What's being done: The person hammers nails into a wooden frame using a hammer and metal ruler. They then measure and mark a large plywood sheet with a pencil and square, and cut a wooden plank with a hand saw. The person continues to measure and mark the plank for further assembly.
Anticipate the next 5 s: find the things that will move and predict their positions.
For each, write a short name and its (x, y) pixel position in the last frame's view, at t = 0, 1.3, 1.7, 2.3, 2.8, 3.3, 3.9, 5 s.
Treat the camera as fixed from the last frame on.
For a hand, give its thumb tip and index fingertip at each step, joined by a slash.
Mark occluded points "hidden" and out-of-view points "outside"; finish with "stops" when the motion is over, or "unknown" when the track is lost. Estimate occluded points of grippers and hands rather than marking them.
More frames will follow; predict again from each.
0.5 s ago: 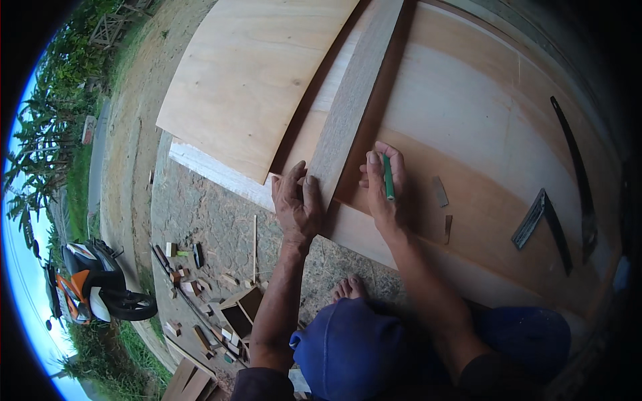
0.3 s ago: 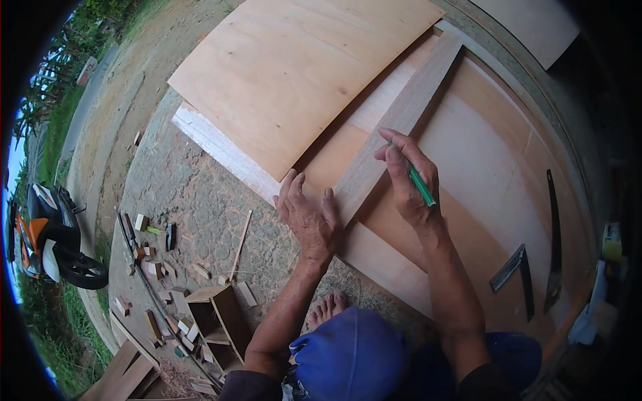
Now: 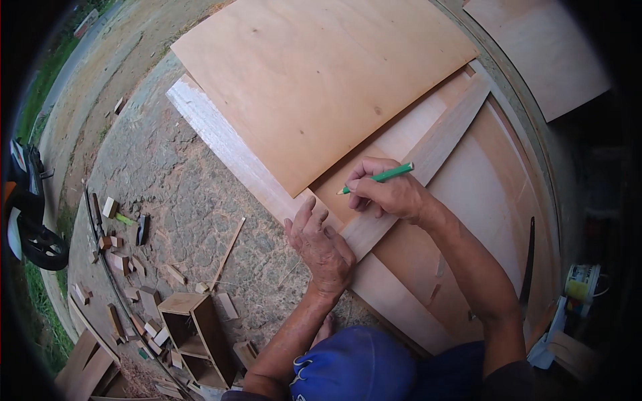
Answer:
green pencil: (381, 176) (360, 181) (361, 180) (373, 178) (386, 202) (461, 272) (492, 306) (367, 306)
long wooden plank: (429, 157) (414, 154) (416, 152) (419, 152) (441, 160) (422, 209) (400, 255) (259, 351)
metal try square: (494, 296) (494, 296) (494, 296) (494, 296) (494, 296) (494, 296) (491, 291) (334, 296)
left hand: (326, 231)/(323, 209) (333, 243)/(332, 215) (334, 243)/(334, 215) (334, 243)/(332, 214) (343, 242)/(308, 223) (565, 168)/(553, 86) (376, 274)/(402, 243) (306, 310)/(263, 289)
right hand: (356, 184)/(358, 189) (347, 208)/(354, 214) (347, 208)/(355, 214) (347, 205)/(351, 203) (385, 214)/(390, 200) unknown

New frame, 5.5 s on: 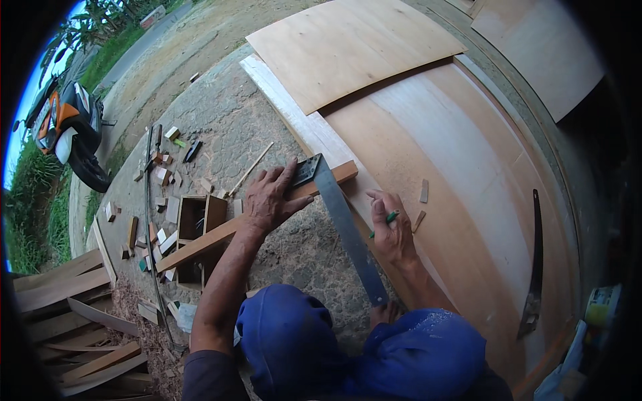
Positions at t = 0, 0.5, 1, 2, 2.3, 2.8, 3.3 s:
green pencil: (387, 221) (358, 193) (370, 221) (361, 169) (354, 182) (349, 184) (344, 180)
long wooden plank: (257, 216) (256, 215) (254, 208) (264, 193) stops
left hand: (311, 201)/(293, 158) (310, 201)/(295, 160) (310, 186)/(296, 151) (299, 181)/(292, 151) (299, 186)/(291, 156) (297, 184)/(290, 159) (297, 181)/(290, 155)
right hand: (379, 200)/(373, 192) (351, 189)/(351, 179) (356, 218)/(359, 209) (349, 188)/(357, 168) (346, 197)/(351, 175) (342, 190)/(344, 173) (337, 183)/(338, 170)

